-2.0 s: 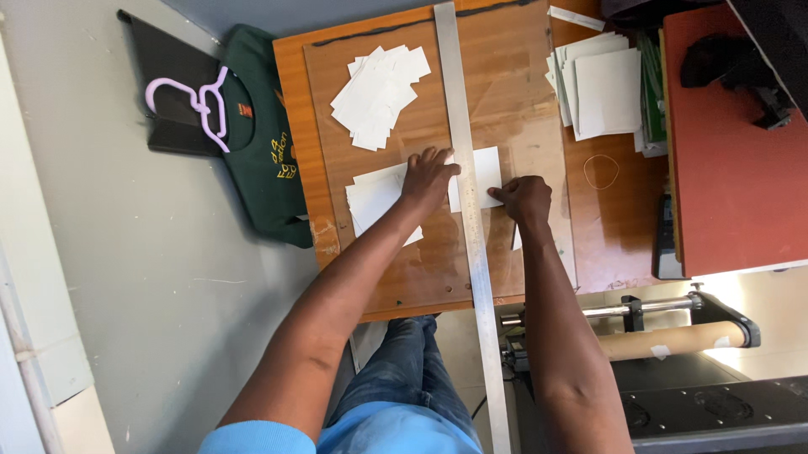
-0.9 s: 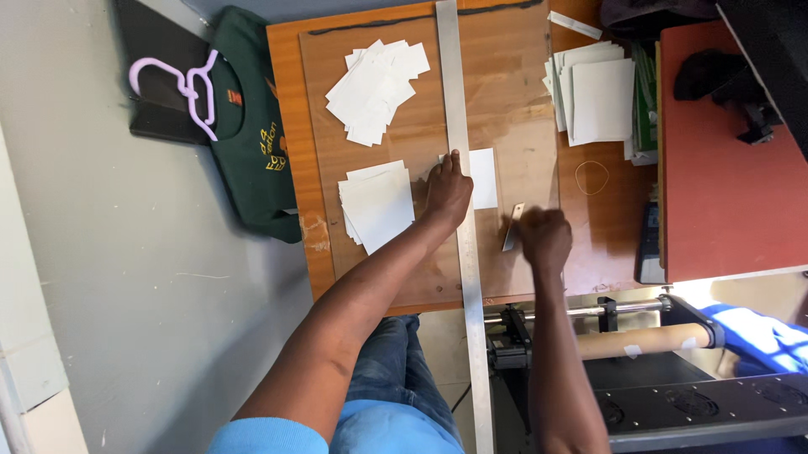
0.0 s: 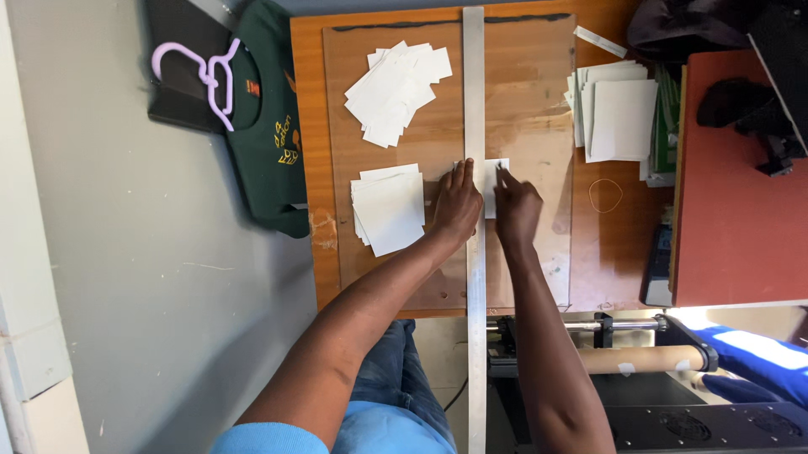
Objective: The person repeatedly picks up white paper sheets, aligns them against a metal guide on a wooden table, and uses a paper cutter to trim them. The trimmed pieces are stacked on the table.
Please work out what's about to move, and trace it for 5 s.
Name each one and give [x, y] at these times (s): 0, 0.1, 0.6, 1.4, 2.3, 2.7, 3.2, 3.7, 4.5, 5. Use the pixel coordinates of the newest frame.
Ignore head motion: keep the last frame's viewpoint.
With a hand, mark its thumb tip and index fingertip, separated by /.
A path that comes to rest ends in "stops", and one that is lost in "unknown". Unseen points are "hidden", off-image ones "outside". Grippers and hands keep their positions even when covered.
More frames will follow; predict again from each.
small cutter blade: [500, 175] [492, 162] [485, 189] [531, 231] [557, 230] stops
white paper sheet: [491, 187] [491, 187] [491, 187] [491, 187] [511, 207] [514, 207] [518, 206] [512, 212] [519, 214] [518, 216]
white paper strip: hidden hidden hidden hidden [457, 167] [458, 190] [459, 190] [459, 191] [460, 182] [458, 197]
left hand: [469, 222]/[468, 188] [471, 222]/[469, 189] [477, 203]/[470, 182] [470, 230]/[465, 177] [468, 233]/[464, 180] [466, 225]/[468, 178] [466, 206]/[455, 162] [463, 206]/[462, 178] [461, 199]/[462, 175] [455, 196]/[460, 175]
right hand: [497, 189]/[502, 170] [490, 176]/[491, 158] [485, 191]/[483, 187] [527, 244]/[528, 237] [501, 225]/[530, 203] [502, 223]/[524, 197] [497, 225]/[523, 198] [506, 228]/[512, 205] [505, 234]/[524, 203] [504, 236]/[525, 205]

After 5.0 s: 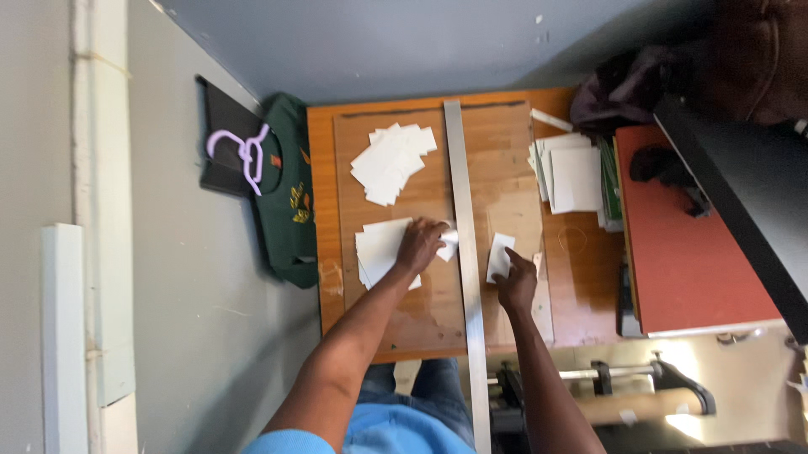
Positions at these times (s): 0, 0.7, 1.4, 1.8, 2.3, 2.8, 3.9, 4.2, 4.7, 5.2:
white paper sheet: [500, 257] [496, 250] [439, 199] [401, 191] stops
white paper strip: [448, 243] [446, 235] [380, 177] [377, 179] [377, 179] [377, 179] hidden hidden hidden hidden
white paper sheet: [383, 255] [383, 255] [383, 255] [392, 261] [392, 269] [402, 266] [475, 245] stops
left hand: [446, 243]/[449, 225] [443, 250]/[430, 235] [373, 195]/[367, 175] [385, 270]/[371, 241] [383, 271]/[370, 251] [395, 262]/[387, 249] [454, 263]/[454, 226] [456, 262]/[452, 218] [456, 263]/[453, 227] [458, 262]/[453, 226]
right hand: [491, 276]/[506, 249] [486, 268]/[497, 248] [439, 217]/[441, 200] [441, 241]/[446, 229] [448, 286]/[452, 277] [423, 283]/[426, 275] [464, 313]/[468, 280] stops

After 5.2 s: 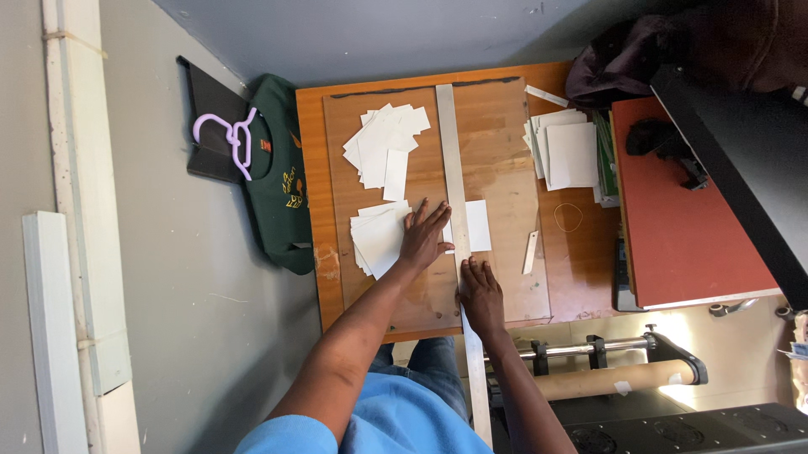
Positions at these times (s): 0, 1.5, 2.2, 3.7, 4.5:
small cutter blade: [530, 252] [530, 252] [530, 252] [470, 216] [498, 258]
left hand: [455, 247]/[449, 210] [458, 249]/[452, 212] [462, 260]/[451, 216] stops
right hand: [460, 297]/[463, 262] [461, 296]/[465, 263] [527, 255]/[541, 255] [471, 232]/[469, 214] [502, 274]/[510, 258]

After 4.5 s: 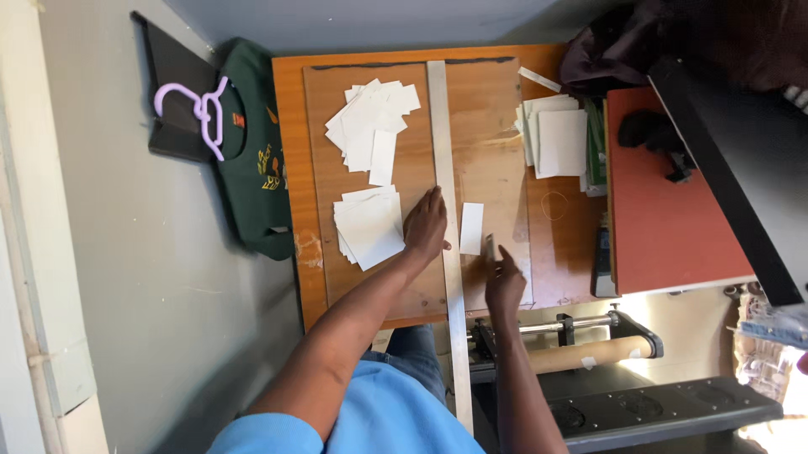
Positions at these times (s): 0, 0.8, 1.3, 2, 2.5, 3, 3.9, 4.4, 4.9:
long metal ruler: [451, 248] [452, 247] [454, 248] [454, 248] [454, 244] [452, 233] [449, 227] stops
small cutter blade: [490, 250] [504, 242] stops
white paper sheet: [471, 228] [473, 230] [475, 227] [473, 222] [479, 209] [476, 222] [422, 192] [356, 155] [356, 155]
white paper strip: hidden [438, 222] [437, 218] [452, 204] [466, 218] [465, 190] [420, 190] [352, 154] [352, 154]
left hand: [449, 249]/[440, 201] [455, 243]/[440, 197] [438, 227]/[432, 201] [439, 220]/[434, 219] [456, 229]/[449, 224] [453, 200]/[447, 191] [416, 200]/[411, 198] [350, 178]/[331, 164] [322, 225]/[307, 209]
right hand: [489, 263]/[497, 246] [464, 259]/[473, 238] [466, 253]/[472, 239] [464, 249]/[469, 231] [468, 243]/[474, 221] [469, 250]/[471, 229] [442, 241]/[442, 225] [394, 250]/[413, 239] [394, 250]/[403, 249]

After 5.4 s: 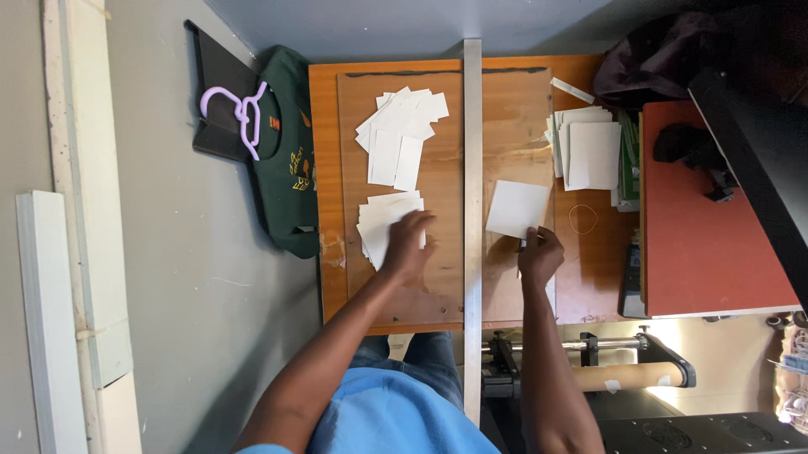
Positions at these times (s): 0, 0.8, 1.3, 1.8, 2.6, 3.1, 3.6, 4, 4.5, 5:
white paper sheet: [518, 209] [487, 206] [488, 207] [490, 206] stops
left hand: [436, 246]/[437, 220] [473, 253]/[473, 214] [474, 254]/[472, 214] [474, 252]/[472, 213] [475, 252]/[472, 212] [475, 252]/[472, 213] [476, 252]/[473, 212] [475, 255]/[474, 214] [474, 256]/[473, 212] [474, 255]/[476, 203]
right hand: [532, 229]/[532, 229] [499, 224]/[502, 224] [499, 226]/[503, 229] [497, 225]/[501, 229] [499, 225]/[501, 229] [499, 225]/[501, 230] [500, 223]/[502, 228] [500, 223]/[504, 227] [501, 224]/[505, 227] [521, 255]/[553, 256]

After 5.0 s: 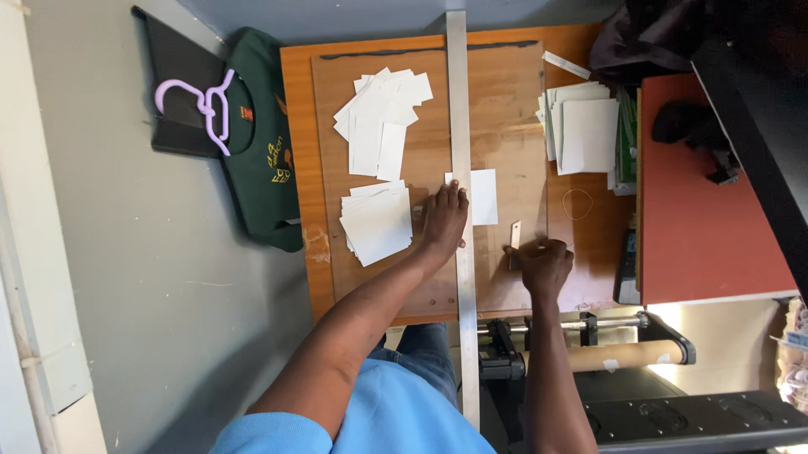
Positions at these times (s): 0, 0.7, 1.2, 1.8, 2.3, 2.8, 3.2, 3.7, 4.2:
small cutter blade: [514, 242] [491, 185] [466, 183] [488, 240] [497, 236] [506, 232] [513, 229] stops
white paper sheet: [478, 197] [478, 197] [478, 197] [478, 197] [479, 196] [484, 201] [468, 213] stops
white paper strip: hidden hidden hidden [447, 179] [447, 179] [447, 179] [448, 196] [445, 202] [434, 189]
left hand: [462, 246]/[462, 193] [469, 251]/[466, 191] [460, 249]/[461, 195] [461, 247]/[460, 193] [461, 247]/[459, 192] [459, 246]/[459, 191] [457, 223]/[456, 180] [447, 203]/[444, 177] [428, 187]/[422, 166]
right hand: [510, 246]/[543, 245] [487, 202]/[492, 182] [467, 194]/[466, 180] [482, 261]/[481, 254] [482, 212]/[496, 197] [491, 209]/[496, 209] [463, 229]/[479, 221] stops

